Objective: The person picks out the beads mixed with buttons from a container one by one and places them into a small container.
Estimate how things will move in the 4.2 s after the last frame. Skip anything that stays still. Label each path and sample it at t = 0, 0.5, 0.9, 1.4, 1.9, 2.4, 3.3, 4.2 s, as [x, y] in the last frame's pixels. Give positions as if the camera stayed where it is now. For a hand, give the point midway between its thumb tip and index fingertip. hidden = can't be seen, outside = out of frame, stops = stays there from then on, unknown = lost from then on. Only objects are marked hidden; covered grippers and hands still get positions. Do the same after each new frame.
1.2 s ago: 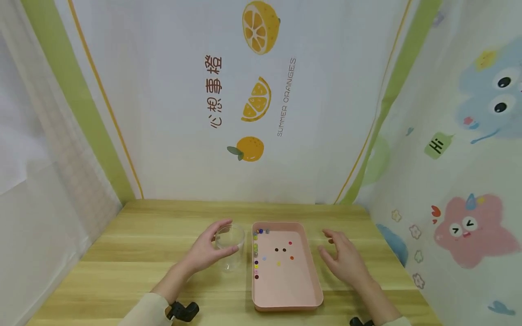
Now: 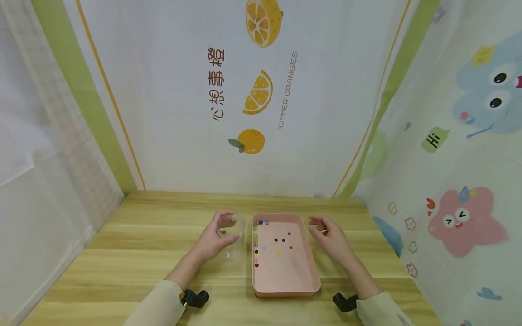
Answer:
right hand: [305, 222] [294, 212] [284, 210] [274, 211] [268, 216] [259, 227] [254, 232] [252, 234]

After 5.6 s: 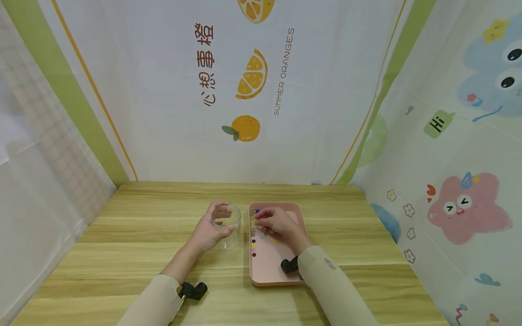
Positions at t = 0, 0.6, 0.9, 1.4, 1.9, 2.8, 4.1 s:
yellow-green bead: [254, 220] [260, 213] [261, 212] [261, 209] [259, 206] [247, 201] [228, 203]
right hand: [251, 221] [257, 214] [257, 212] [257, 210] [256, 207] [244, 202] [225, 204]

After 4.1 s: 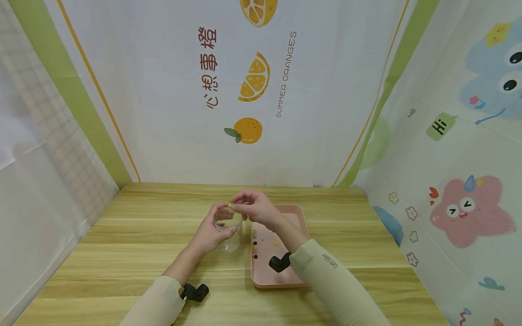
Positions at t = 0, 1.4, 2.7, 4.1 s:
right hand: [227, 206] [243, 201] [271, 201] [264, 211]

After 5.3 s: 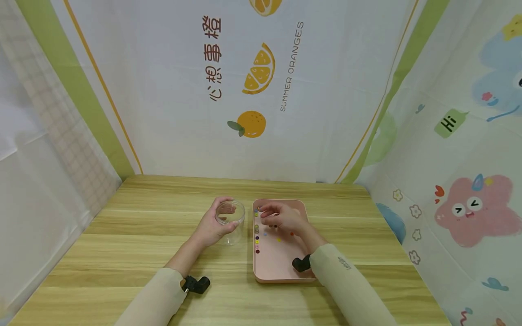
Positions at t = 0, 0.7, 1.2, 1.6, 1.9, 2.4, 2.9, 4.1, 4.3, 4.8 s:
translucent olive bead: [256, 226] [256, 226] [256, 226] [257, 226] [257, 226] [257, 226] [257, 224] [266, 208] [266, 205] [269, 198]
right hand: [256, 217] [255, 223] [252, 225] [252, 225] [252, 225] [252, 225] [252, 224] [261, 206] [263, 204] [265, 198]

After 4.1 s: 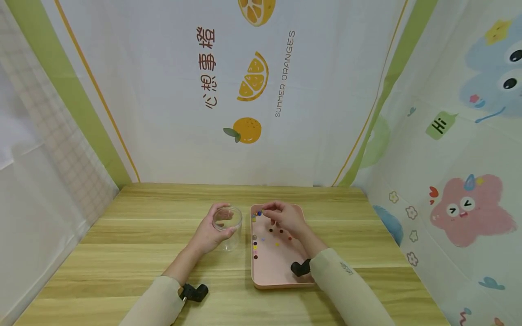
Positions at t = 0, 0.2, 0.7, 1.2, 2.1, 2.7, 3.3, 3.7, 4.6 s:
translucent olive bead: [263, 213] [263, 210] [266, 202] [266, 196] [254, 189] [241, 191] [231, 199] [229, 207] hidden
right hand: [258, 211] [260, 208] [262, 202] [262, 197] [250, 190] [238, 192] [227, 201] [224, 207] [224, 209]

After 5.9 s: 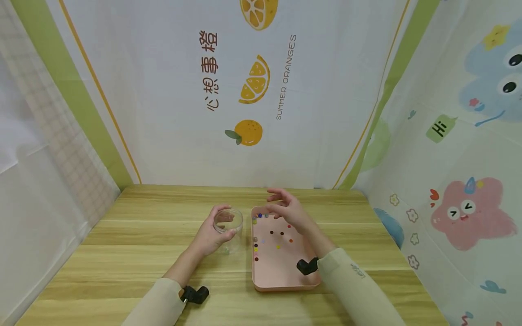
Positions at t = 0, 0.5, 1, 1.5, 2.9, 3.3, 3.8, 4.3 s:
right hand: [262, 199] [275, 200] [285, 201] [283, 198] [264, 214] [263, 216] stops

